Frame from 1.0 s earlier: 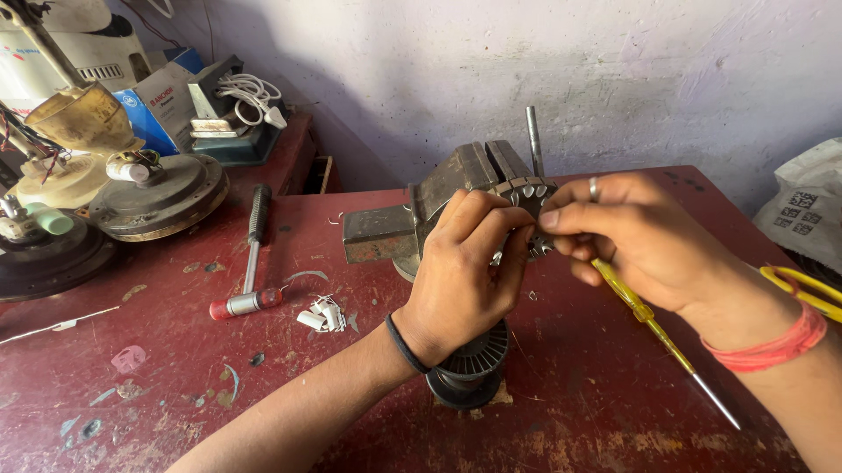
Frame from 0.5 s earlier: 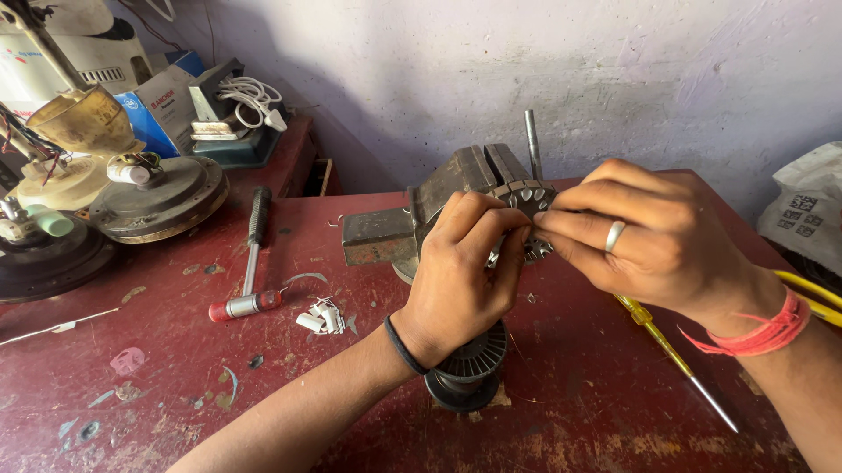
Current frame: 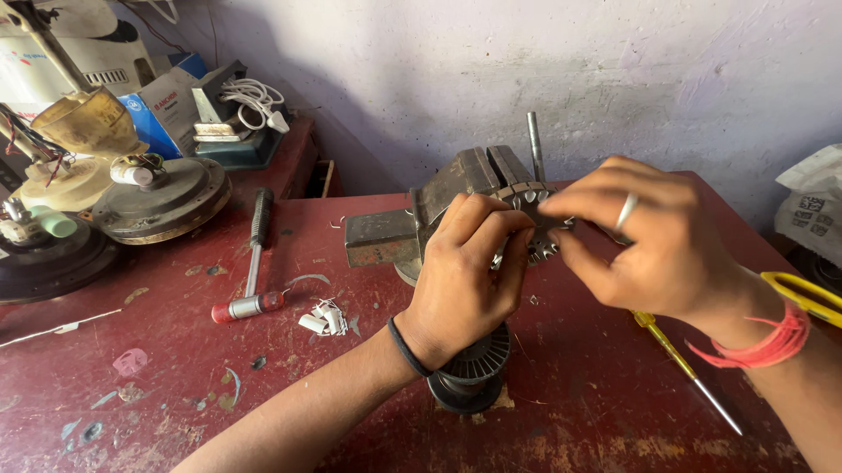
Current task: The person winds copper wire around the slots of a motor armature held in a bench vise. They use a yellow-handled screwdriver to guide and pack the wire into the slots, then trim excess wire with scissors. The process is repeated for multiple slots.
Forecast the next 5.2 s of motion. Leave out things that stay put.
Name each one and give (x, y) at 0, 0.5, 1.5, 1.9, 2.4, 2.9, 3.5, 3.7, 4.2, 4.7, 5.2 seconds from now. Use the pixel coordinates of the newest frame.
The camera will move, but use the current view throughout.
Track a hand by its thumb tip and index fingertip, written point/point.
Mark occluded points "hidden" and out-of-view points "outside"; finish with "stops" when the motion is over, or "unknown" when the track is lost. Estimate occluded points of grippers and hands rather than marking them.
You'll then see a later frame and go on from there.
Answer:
yellow-handled scissors: (787, 288) (787, 288) (787, 288) (787, 288) (818, 272) outside (625, 253) (608, 266) (600, 279) (613, 256) (773, 229)
thin copper wire: (539, 226) (543, 234) (541, 223) (541, 228) (533, 213) (529, 216) (527, 212) (524, 217) (529, 227) (538, 225) hidden
left hand: (525, 236)/(527, 224) (532, 246)/(537, 233) (525, 237)/(524, 226) (535, 236)/(532, 223) (524, 221)/(522, 209) (520, 221)/(517, 218) (520, 214)/(514, 213) (522, 220)/(514, 217) (528, 231)/(520, 232) (533, 229)/(528, 225) (529, 237)/(538, 196)
right hand: (567, 234)/(558, 213) (555, 237)/(549, 245) (582, 204)/(572, 219) (775, 280)/(755, 255) (776, 322)/(759, 247) (800, 223)/(805, 169) (572, 355)/(597, 277) (567, 363)/(591, 285) (562, 370)/(586, 315) (575, 353)/(598, 300) (724, 255)/(751, 230)

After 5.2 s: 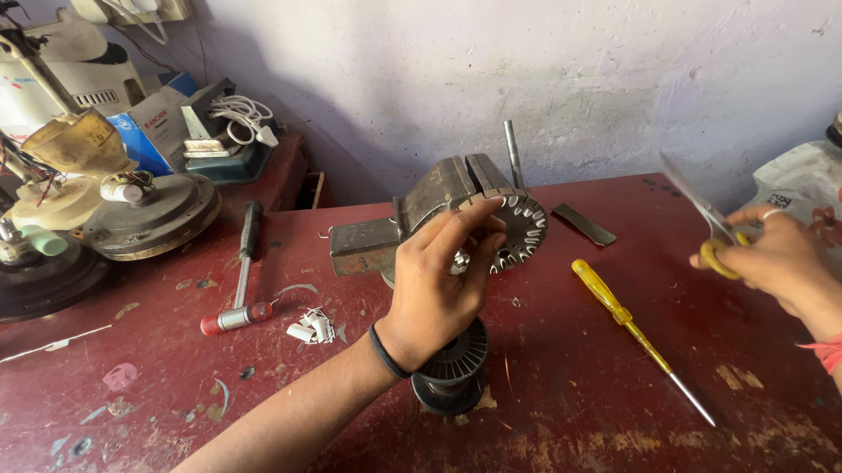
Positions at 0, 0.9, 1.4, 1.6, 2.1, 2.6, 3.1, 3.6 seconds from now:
yellow-handled scissors: (710, 221) (680, 310) (680, 310) hidden hidden hidden hidden hidden
thin copper wire: hidden hidden (490, 203) (487, 201) (492, 214) (498, 210) (499, 219) (498, 219)
left hand: (496, 238)/(500, 198) (479, 226)/(474, 185) (481, 228)/(467, 192) (482, 224)/(470, 191) (487, 228)/(483, 210) (489, 227)/(485, 219) (496, 230)/(491, 221) (497, 232)/(492, 220)
right hand: (700, 251)/(725, 226) (669, 283)/(695, 254) (516, 211)/(506, 197) (511, 216)/(503, 205) (502, 212)/(507, 209) (515, 208)/(507, 206) (517, 221)/(508, 221) (510, 220)/(508, 228)

